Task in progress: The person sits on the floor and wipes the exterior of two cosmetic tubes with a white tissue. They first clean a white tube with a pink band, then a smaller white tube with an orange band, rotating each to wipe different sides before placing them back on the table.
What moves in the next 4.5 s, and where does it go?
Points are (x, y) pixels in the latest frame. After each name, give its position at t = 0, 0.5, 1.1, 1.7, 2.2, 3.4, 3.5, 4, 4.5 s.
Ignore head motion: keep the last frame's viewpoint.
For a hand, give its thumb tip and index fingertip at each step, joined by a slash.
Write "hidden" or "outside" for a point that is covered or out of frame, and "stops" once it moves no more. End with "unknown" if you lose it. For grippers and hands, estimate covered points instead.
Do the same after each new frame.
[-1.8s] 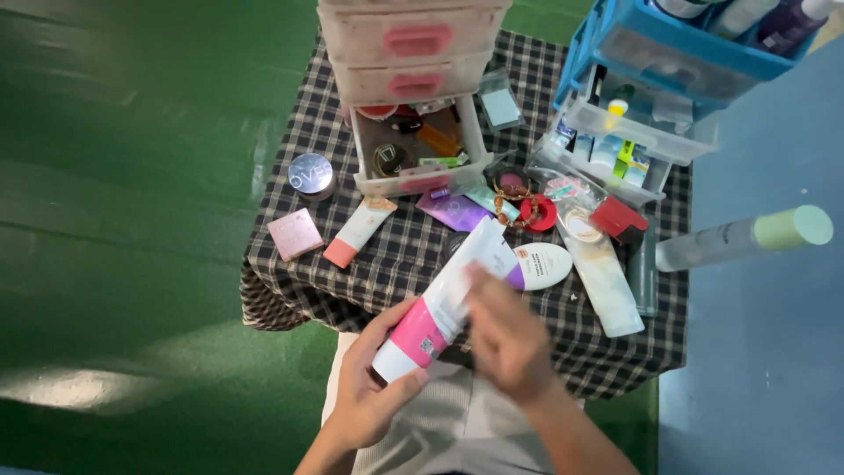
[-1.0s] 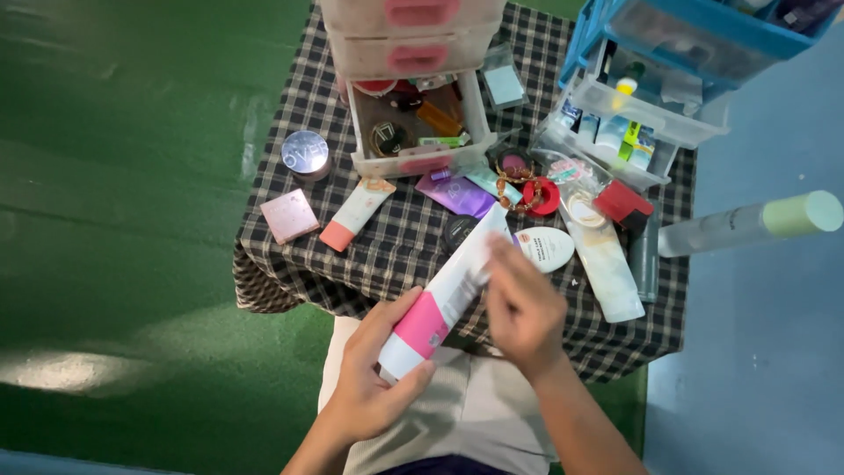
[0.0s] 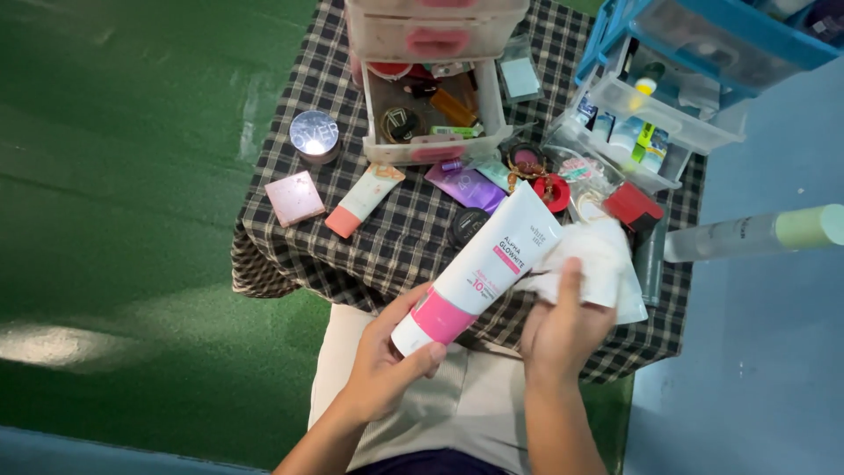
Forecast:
white tube with pink band: (477, 273) (466, 274) (455, 269) (461, 273) (482, 289) (487, 301) (485, 303) (459, 284) (417, 273)
white tissue: (584, 264) (489, 271) (478, 285) (501, 273) (520, 262) (512, 284) (510, 289) hidden hidden
left hand: (442, 349)/(440, 289) (448, 345)/(438, 287) (438, 337)/(428, 284) (441, 346)/(427, 285) (466, 367)/(450, 296) (468, 370)/(455, 295) (464, 373)/(449, 296) (431, 372)/(424, 291) (394, 360)/(385, 279)
right hand: (567, 266)/(596, 250) (511, 280)/(502, 255) (484, 309)/(478, 264) (470, 337)/(456, 309) (522, 304)/(529, 260) (513, 320)/(509, 290) (514, 308)/(518, 273) (484, 322)/(470, 286) (472, 274)/(472, 237)

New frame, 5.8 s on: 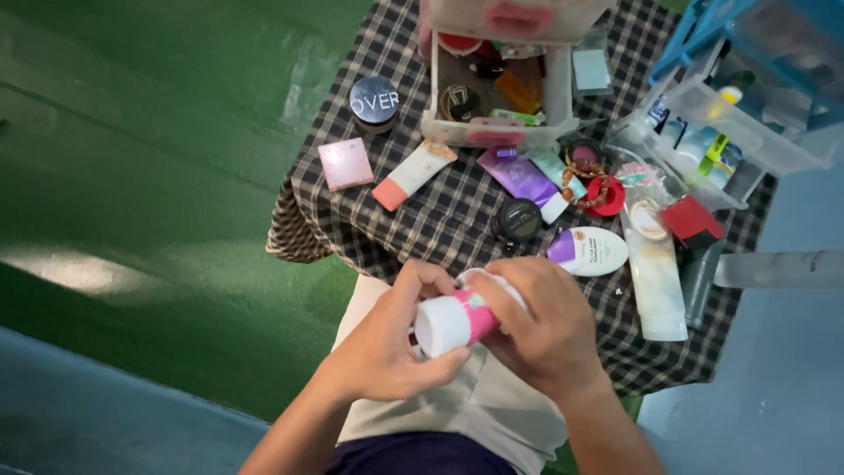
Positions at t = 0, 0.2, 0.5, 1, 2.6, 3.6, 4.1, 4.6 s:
white tube with pink band: (464, 317) (485, 308) (487, 310) (481, 307) (527, 343) (491, 327) (567, 345) (538, 331)
white tissue: (491, 280) (517, 318) hidden hidden hidden hidden hidden hidden
left hand: (464, 352)/(454, 290) (491, 343)/(480, 270) (511, 330)/(480, 281) (514, 321)/(481, 289) (600, 196)/(633, 218) (512, 349)/(486, 288) unknown
right hand: (468, 321)/(474, 278) (464, 320)/(487, 288) (459, 320)/(478, 304) (451, 321)/(476, 308) (526, 410)/(532, 386) (479, 333)/(496, 320) (514, 339)/(567, 330) (490, 329)/(538, 310)

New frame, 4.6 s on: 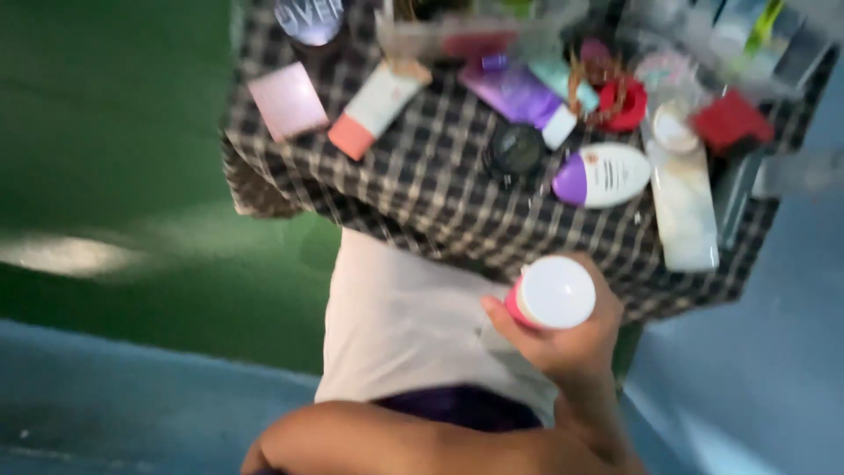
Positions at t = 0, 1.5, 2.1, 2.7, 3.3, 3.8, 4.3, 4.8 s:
white tube with pink band: (547, 296) (554, 338) (512, 270) (503, 274) (506, 259) (517, 269) (643, 206) (752, 131)
white tissue: hidden (628, 263) (594, 230) (568, 206) (509, 239) (571, 244) (604, 278) (660, 285)
left hand: outside (529, 378)/(498, 280) (469, 334)/(464, 258) (479, 352)/(469, 250) (470, 300)/(465, 249) (495, 352)/(482, 283) (585, 358)/(625, 285) (707, 393)/(792, 259)
right hand: (489, 299)/(545, 271) (652, 319)/(617, 253) (551, 370)/(505, 318) (561, 255)/(566, 208) (539, 293)/(520, 248) (564, 274)/(595, 209) (589, 270)/(574, 204) (683, 269)/(692, 151)

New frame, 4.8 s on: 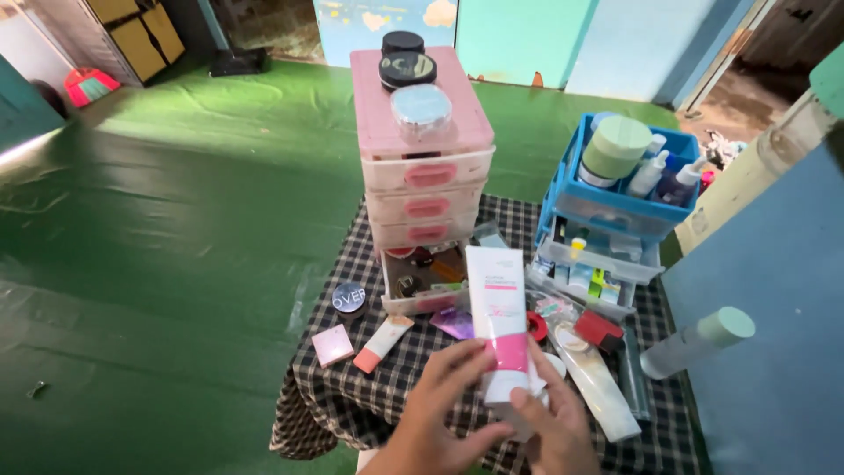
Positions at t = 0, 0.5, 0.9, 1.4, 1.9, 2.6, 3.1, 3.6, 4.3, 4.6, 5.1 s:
white tube with pink band: (501, 321) (555, 284) (568, 278) (541, 230) (570, 232) (496, 216) (462, 199) (467, 183) (459, 158) stops
white tissue: (525, 409) (587, 396) (615, 395) (614, 328) (637, 328) (546, 291) (533, 257) (552, 240) (563, 328) (552, 381) (534, 386)
small white tube with orange cap: (382, 342) (382, 342) (382, 342) (382, 342) (382, 342) (382, 342) (382, 342) (382, 342) (382, 342) (382, 342) (399, 326)
translucent drawer with pink handle: (429, 173) (429, 173) (437, 209) (465, 255) (465, 255) (465, 255) (465, 255) (465, 255) (456, 211) (447, 180) (436, 184)
left hand: (510, 428)/(493, 351) (437, 193)/(438, 176) (444, 219)/(459, 213) (477, 303)/(490, 285) (454, 240)/(462, 235) (448, 227)/(451, 214) (470, 231)/(464, 202) (464, 210)/(473, 187) (446, 198)/(447, 200) (422, 170)/(430, 170) (398, 348)/(395, 327)
right hand: (513, 387)/(525, 339) (605, 345)/(579, 297) (639, 333)/(595, 289) (634, 253)/(594, 247) (661, 252)/(623, 246) (545, 222)/(526, 226) (504, 242)/(512, 236) (525, 246)/(540, 206) (570, 333)/(562, 293) (582, 384)/(555, 346) (541, 381)/(548, 360)

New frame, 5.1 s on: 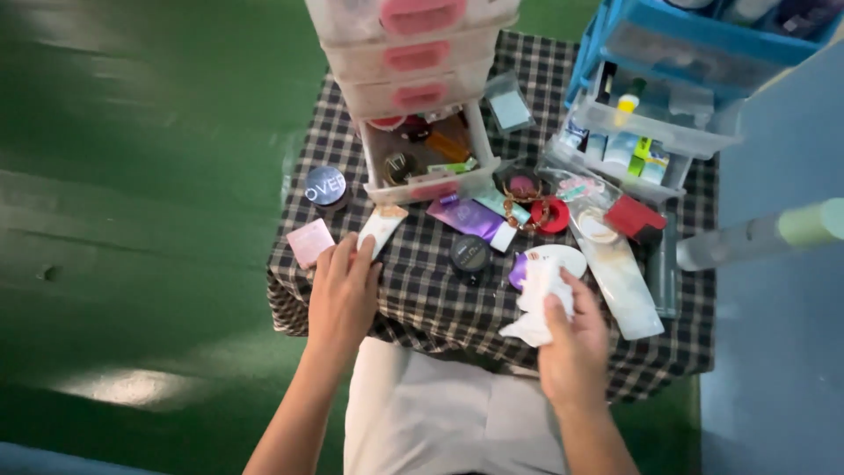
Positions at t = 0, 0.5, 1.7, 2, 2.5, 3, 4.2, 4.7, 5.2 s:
white tissue: (541, 303) (420, 299) (484, 318) (496, 339) (467, 336) (495, 319) (414, 332) (408, 298) (415, 301)
small white tube with orange cap: (378, 231) (413, 295) (491, 312) (463, 330) (469, 321) (451, 332) (444, 312) (428, 284) (439, 275)
left hand: (375, 263)/(370, 238) (389, 328)/(399, 306) (467, 355)/(469, 339) (472, 371)/(451, 327) (467, 358)/(478, 318) (448, 367)/(462, 311) (430, 345)/(427, 363) (407, 317)/(415, 331) (400, 301)/(426, 331)
right hand: (551, 301)/(561, 272) (433, 338)/(418, 307) (487, 326)/(486, 296) (469, 336)/(467, 331) (475, 376)/(461, 343) (475, 388)/(455, 347) (427, 390)/(427, 329) (435, 349)/(417, 306) (432, 354)/(419, 295)

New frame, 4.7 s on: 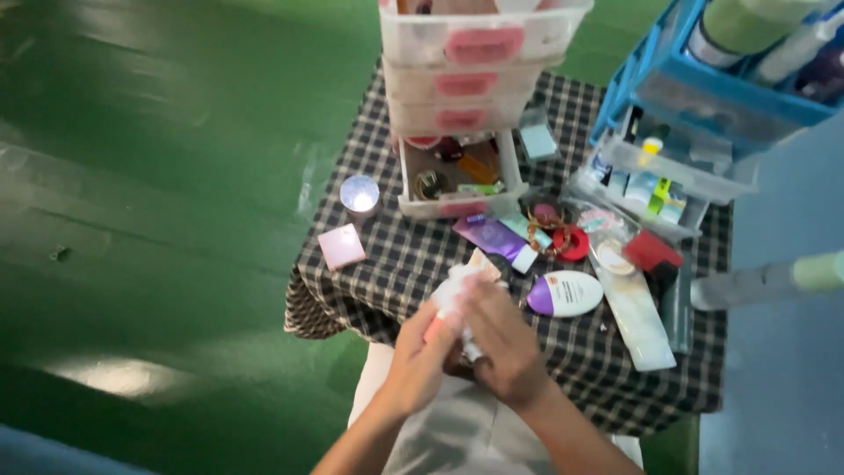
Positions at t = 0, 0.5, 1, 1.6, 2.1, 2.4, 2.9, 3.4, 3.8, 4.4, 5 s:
white tissue: (456, 297) (463, 300) (477, 302) (525, 254) (502, 294) (497, 303) (503, 310) (469, 335) (484, 313) (446, 340) (455, 327)
small white tube with orange cap: (462, 290) (467, 284) (456, 316) (464, 297) (478, 313) (482, 311) (484, 319) (474, 311) (468, 312) (456, 303) (461, 305)
left hand: (453, 316)/(457, 330) (450, 299)/(470, 330) (436, 333)/(472, 296) (447, 306)/(472, 290) (459, 323)/(484, 309) (463, 327)/(487, 310) (464, 328)/(486, 307) (453, 325)/(469, 307) (445, 324)/(474, 316) (434, 323)/(459, 303) (433, 324)/(458, 336)
right hand: (480, 347)/(464, 305) (477, 352)/(466, 295) (474, 328)/(484, 284) (525, 281)/(558, 229) (515, 330)/(504, 304) (510, 332)/(503, 296) (522, 334)/(515, 302) (493, 373)/(468, 336) (491, 334)/(483, 305) (458, 365)/(442, 340) (463, 353)/(451, 327)

